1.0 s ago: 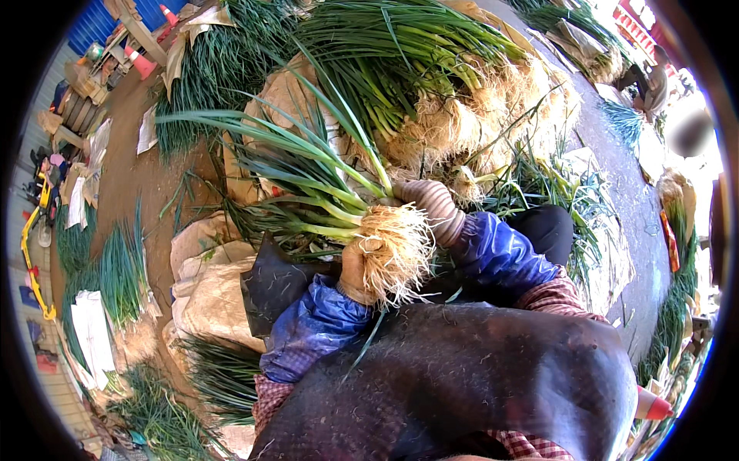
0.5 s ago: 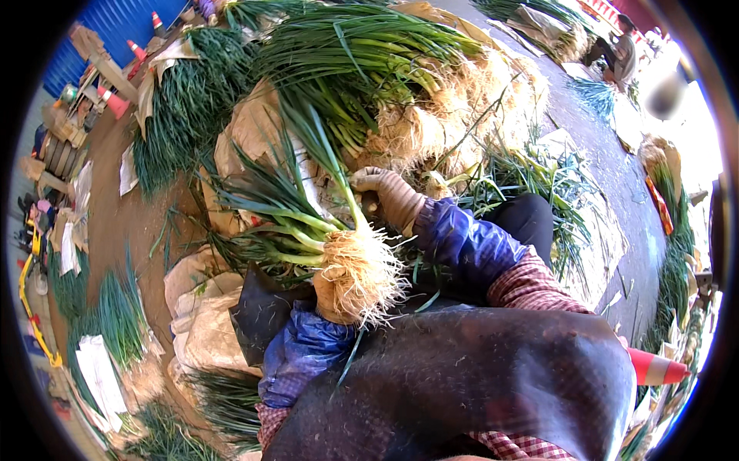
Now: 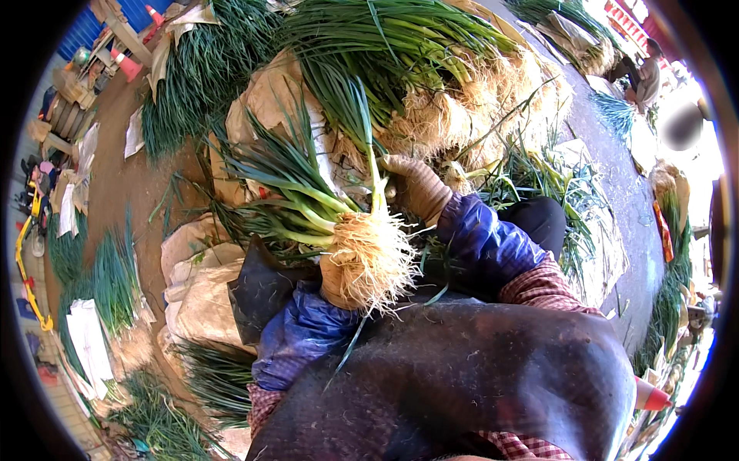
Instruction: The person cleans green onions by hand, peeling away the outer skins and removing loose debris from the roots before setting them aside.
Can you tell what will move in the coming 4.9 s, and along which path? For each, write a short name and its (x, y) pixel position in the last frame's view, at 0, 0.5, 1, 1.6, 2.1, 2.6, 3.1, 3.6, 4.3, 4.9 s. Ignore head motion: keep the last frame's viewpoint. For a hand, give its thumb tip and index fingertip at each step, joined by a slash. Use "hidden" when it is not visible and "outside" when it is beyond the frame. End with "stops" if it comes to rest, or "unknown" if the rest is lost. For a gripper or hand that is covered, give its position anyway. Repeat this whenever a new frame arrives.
green onion with roots: hidden hidden hidden (351, 127) (365, 151) (374, 157) (372, 146) (373, 152) (367, 155) (358, 160)
left hand: (346, 238)/(366, 224) (340, 237)/(357, 224) (349, 243)/(373, 222) (330, 234)/(362, 207) (338, 249)/(373, 216) (359, 236)/(376, 214) (373, 233)/(381, 213) (367, 234)/(379, 216) (357, 231)/(375, 212) (336, 235)/(356, 212)
right hand: (383, 160)/(375, 170) (412, 219)/(403, 203) (382, 230)/(374, 215) (364, 155)/(368, 147) (381, 154)/(361, 158) (412, 185)/(409, 193) (381, 160)/(388, 159) (381, 145)/(378, 145) (387, 165)/(384, 187) (372, 199)/(360, 193)

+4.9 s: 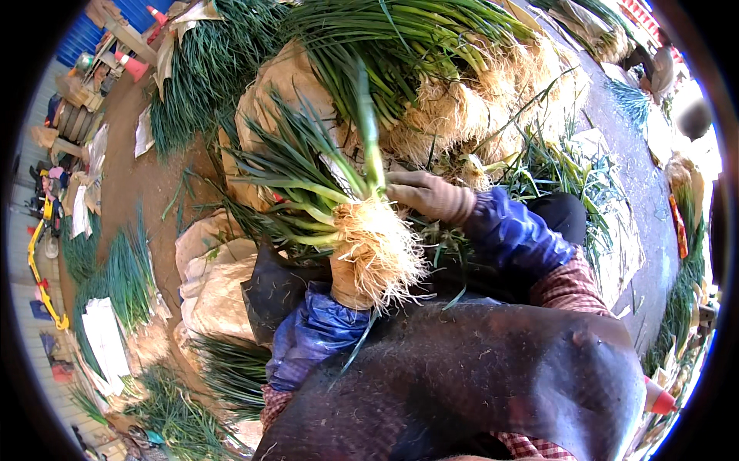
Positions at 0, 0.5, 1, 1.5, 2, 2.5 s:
bunch of green onions: (335, 213) (299, 219) (271, 221) (335, 211) (341, 211) (357, 208)
green onion with roots: (372, 156) (296, 172) (259, 178) (348, 158) (350, 161) (368, 153)
small cluster of green onions: hidden (376, 102) (426, 45) (401, 142) (396, 144) (407, 145)
left hand: (350, 235)/(371, 210) (295, 246)/(317, 230) (271, 236)/(293, 244) (356, 227)/(391, 210) (367, 231)/(387, 204) (392, 231)/(412, 211)
right hand: (388, 196)/(375, 189) (344, 134)/(357, 126) (456, 79)/(439, 81) (411, 198)/(374, 184) (423, 175)/(420, 179) (413, 134)/(405, 141)

